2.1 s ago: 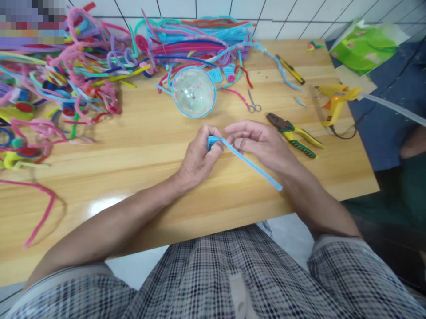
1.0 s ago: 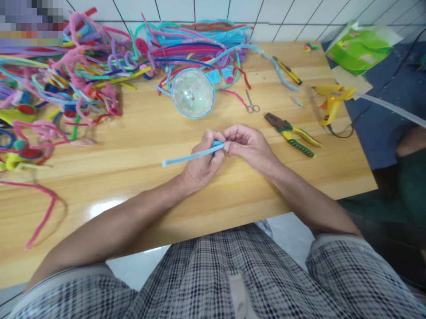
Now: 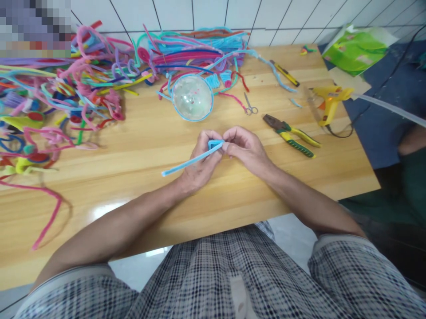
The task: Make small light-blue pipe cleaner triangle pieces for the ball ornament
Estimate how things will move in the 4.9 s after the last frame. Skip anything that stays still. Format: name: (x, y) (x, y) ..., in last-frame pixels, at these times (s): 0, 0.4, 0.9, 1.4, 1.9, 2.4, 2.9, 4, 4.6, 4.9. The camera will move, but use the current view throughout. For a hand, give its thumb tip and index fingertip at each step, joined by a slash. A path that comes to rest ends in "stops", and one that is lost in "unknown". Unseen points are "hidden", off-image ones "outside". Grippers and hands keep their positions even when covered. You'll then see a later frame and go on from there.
light-blue bent pipe cleaner: (203, 156) (200, 143) (199, 135) (212, 137) (227, 151) (215, 162) (205, 156) (209, 167) (209, 159) (209, 157)
small light-blue woven triangle piece: (214, 144) (216, 144) (213, 140) (228, 132) (228, 133) (218, 148) (209, 142) (211, 148) stops
left hand: (225, 146)/(218, 143) (224, 142)/(220, 145) (221, 138)/(217, 135) (194, 131)/(192, 109) (127, 88)/(188, 121) (217, 158)/(218, 142) (205, 147)/(196, 142) (211, 153)/(203, 162) (196, 138)/(192, 138) (202, 152)/(202, 137)
right hand: (215, 146)/(224, 141) (215, 151)/(224, 142) (213, 151)/(220, 141) (225, 138)/(232, 136) (228, 136)/(228, 137) (218, 155)/(218, 143) (217, 147)/(226, 141) (210, 159)/(220, 156) (229, 142)/(224, 148) (217, 151)/(215, 148)

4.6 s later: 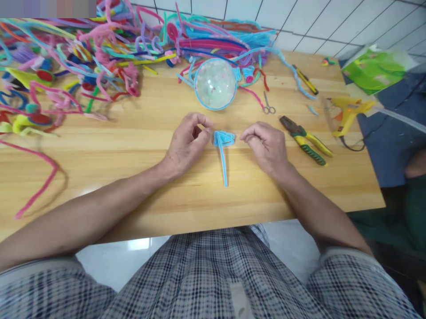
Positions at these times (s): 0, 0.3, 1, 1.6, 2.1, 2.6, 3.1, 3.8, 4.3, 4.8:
light-blue bent pipe cleaner: (221, 151) (221, 149) (223, 154) (232, 150) (232, 151) (229, 150) (226, 148) (227, 151) (220, 147) (218, 146)
left hand: (214, 125)/(209, 126) (215, 143)/(217, 128) (217, 147)/(218, 129) (224, 152)/(224, 136) (219, 145)/(222, 137) (226, 139)/(222, 131) (227, 144)/(223, 131) (228, 147)/(225, 135) (225, 141)/(221, 131) (226, 138)/(220, 129)
right hand: (246, 135)/(240, 141) (230, 144)/(229, 140) (228, 144)/(228, 144) (234, 139)/(232, 140) (231, 141)/(232, 141) (232, 137)/(236, 137) (235, 136)/(234, 139) (230, 137)/(231, 140) (235, 132)/(233, 134) (230, 138)/(230, 135)

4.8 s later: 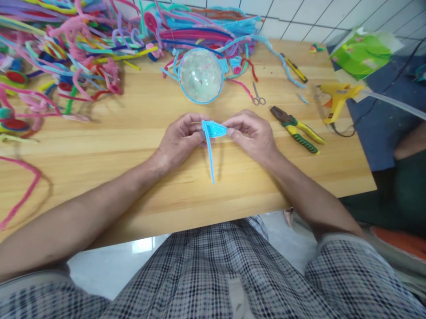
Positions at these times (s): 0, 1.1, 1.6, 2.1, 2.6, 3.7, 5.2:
light-blue bent pipe cleaner: (208, 140) (208, 141) (214, 140) (214, 140) (211, 139) (222, 142) (233, 142)
left hand: (215, 132)/(209, 123) (215, 133)/(209, 123) (216, 133)/(211, 123) (216, 134)/(212, 124) (215, 134)/(214, 122) (223, 140)/(217, 128) (222, 131)/(211, 139)
right hand: (219, 131)/(220, 129) (221, 129)/(225, 124) (220, 129)/(228, 125) (220, 130)/(227, 125) (226, 130)/(230, 115) (221, 128)/(226, 130) (220, 129)/(223, 137)

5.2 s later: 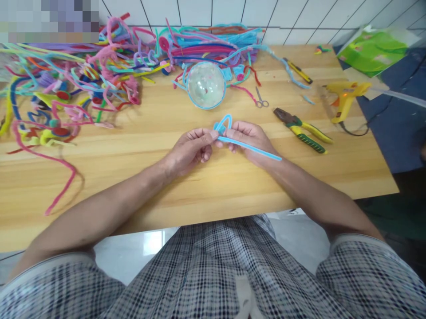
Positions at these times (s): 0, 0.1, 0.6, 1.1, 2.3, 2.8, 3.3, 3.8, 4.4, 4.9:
light-blue bent pipe cleaner: (234, 142) (234, 137) (230, 149) (225, 130) (217, 145) (214, 146) (216, 143) (215, 139) stops
left hand: (224, 132)/(215, 140) (224, 131)/(215, 143) (222, 132)/(217, 137) (217, 125)/(208, 126) (228, 142)/(215, 148) (229, 139)/(215, 147) (228, 140)/(212, 147) (228, 137)/(215, 144) (223, 133)/(211, 142) (226, 142)/(216, 134)
right hand: (221, 130)/(226, 138) (219, 132)/(227, 140) (215, 144)/(226, 150) (223, 136)/(229, 131) (221, 141)/(229, 145) (219, 141)/(228, 146) (221, 137)/(229, 142) (220, 132)/(229, 140) (228, 124)/(227, 132) (226, 126)/(231, 136)

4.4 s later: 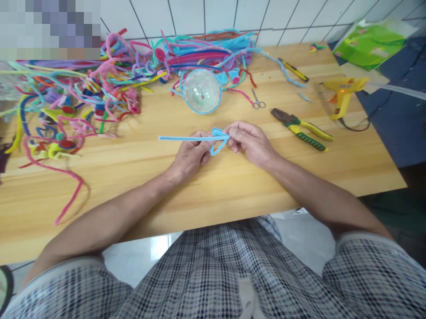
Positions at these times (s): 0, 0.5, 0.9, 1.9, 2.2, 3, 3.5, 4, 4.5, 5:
left hand: (220, 137)/(209, 146) (224, 146)/(213, 138) (219, 136)/(212, 137) (218, 133)/(212, 143) (219, 135)/(213, 144) (219, 139)/(214, 146) (219, 135)/(214, 151) (222, 138)/(213, 152) (225, 139)/(216, 153) (228, 151)/(221, 155)
right hand: (224, 128)/(225, 135) (222, 130)/(228, 139) (221, 134)/(228, 140) (214, 144)/(221, 137) (216, 141)/(220, 139) (213, 145)/(221, 142) (213, 146)/(223, 144) (214, 149)/(222, 147) (217, 143)/(224, 143) (214, 144)/(223, 145)

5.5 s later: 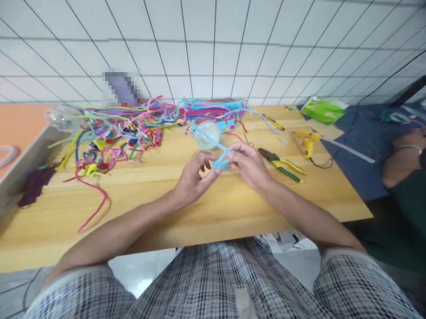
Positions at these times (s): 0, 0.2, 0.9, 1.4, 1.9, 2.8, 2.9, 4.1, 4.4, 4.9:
light-blue bent pipe cleaner: (222, 152) (231, 121) (227, 116) (229, 117) (227, 119) (225, 120) (225, 120) (218, 128) (217, 125) (223, 125)
left hand: (220, 170)/(217, 164) (225, 149)/(218, 147) (233, 126)/(227, 139) (225, 136)/(222, 143) (231, 129)/(220, 137) (228, 125)/(217, 138) (229, 125)/(217, 138) (227, 134)/(219, 140) (224, 134)/(214, 138) (224, 137)/(219, 140)
right hand: (224, 152)/(229, 153) (229, 128)/(232, 127) (226, 111)/(230, 123) (220, 115)/(225, 121) (219, 116)/(226, 123) (218, 118)/(225, 120) (219, 118)/(225, 120) (216, 119)/(219, 122) (221, 112)/(223, 118) (218, 114)/(228, 131)

